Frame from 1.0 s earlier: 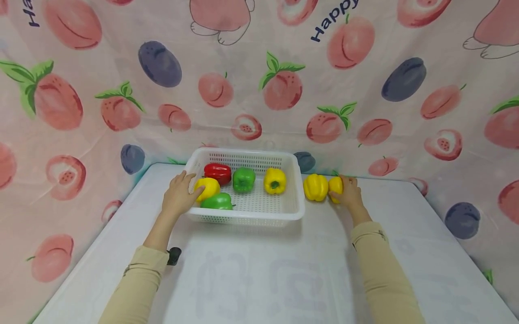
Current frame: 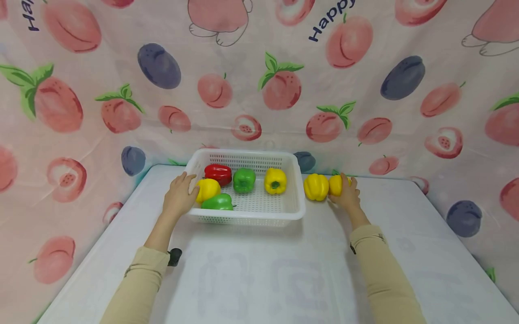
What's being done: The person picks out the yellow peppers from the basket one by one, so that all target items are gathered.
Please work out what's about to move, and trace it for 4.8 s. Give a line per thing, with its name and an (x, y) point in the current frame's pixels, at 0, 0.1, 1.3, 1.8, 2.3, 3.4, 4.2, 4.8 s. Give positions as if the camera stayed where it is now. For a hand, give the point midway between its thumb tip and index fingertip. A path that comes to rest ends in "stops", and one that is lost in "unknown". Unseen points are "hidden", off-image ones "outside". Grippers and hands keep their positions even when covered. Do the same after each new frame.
right hand: (337, 184) (338, 184) (340, 184) (334, 183) (325, 177) (297, 163) (275, 159) (273, 167)

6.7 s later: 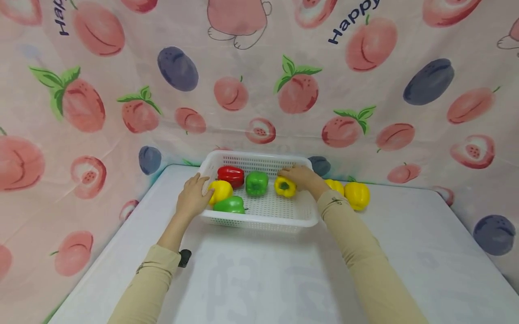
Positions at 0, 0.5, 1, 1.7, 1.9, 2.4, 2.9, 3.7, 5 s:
yellow bell pepper: (285, 186) (287, 181) (288, 175) (292, 167) (292, 165) (296, 166) (306, 168) (323, 188) (343, 209)
right hand: (287, 181) (291, 178) (293, 173) (296, 167) (296, 166) (298, 166) (308, 169) (324, 184) (342, 198)

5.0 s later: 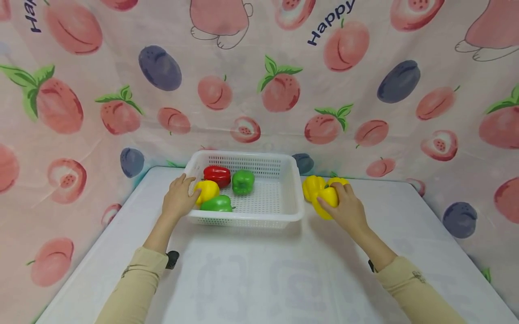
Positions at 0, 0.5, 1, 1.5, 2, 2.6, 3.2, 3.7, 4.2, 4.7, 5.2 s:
yellow bell pepper: (326, 202) (322, 203) (318, 207) stops
right hand: (325, 192) (322, 192) (319, 194) (317, 198) (316, 198) (316, 198) (317, 194) (321, 192) (322, 195) (320, 193) (312, 188)

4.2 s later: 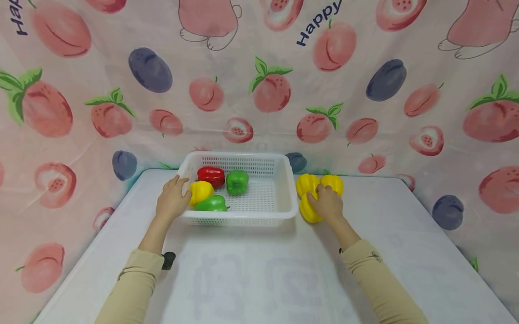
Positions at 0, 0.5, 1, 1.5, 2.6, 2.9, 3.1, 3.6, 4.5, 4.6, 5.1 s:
right hand: (315, 192) (313, 191) (305, 186) (294, 178) (254, 167) (235, 171) (227, 171) (206, 175) (197, 186) (196, 189) (196, 193)

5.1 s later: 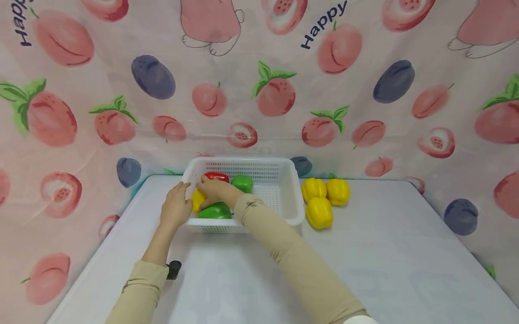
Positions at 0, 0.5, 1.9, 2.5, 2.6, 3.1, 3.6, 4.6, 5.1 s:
yellow bell pepper: (202, 200) (203, 201) (210, 192) (217, 191) (217, 191) (223, 186) (234, 186) (264, 198) (279, 202)
right hand: (200, 199) (201, 203) (208, 192) (214, 191) (215, 191) (221, 186) (232, 185) (262, 196) (276, 201)

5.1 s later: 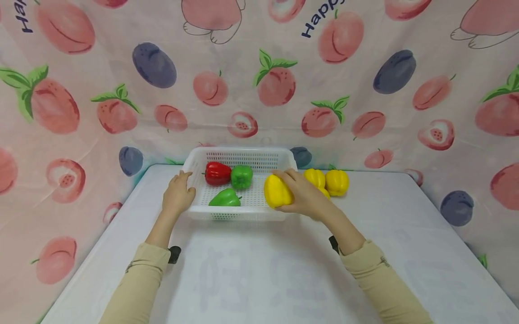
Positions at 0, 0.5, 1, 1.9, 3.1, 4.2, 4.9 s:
yellow bell pepper: (277, 191) (288, 194) (309, 197) (341, 197) (349, 196) (344, 199) (341, 203)
right hand: (275, 191) (287, 194) (307, 198) (342, 195) (348, 194) (344, 198) (340, 203)

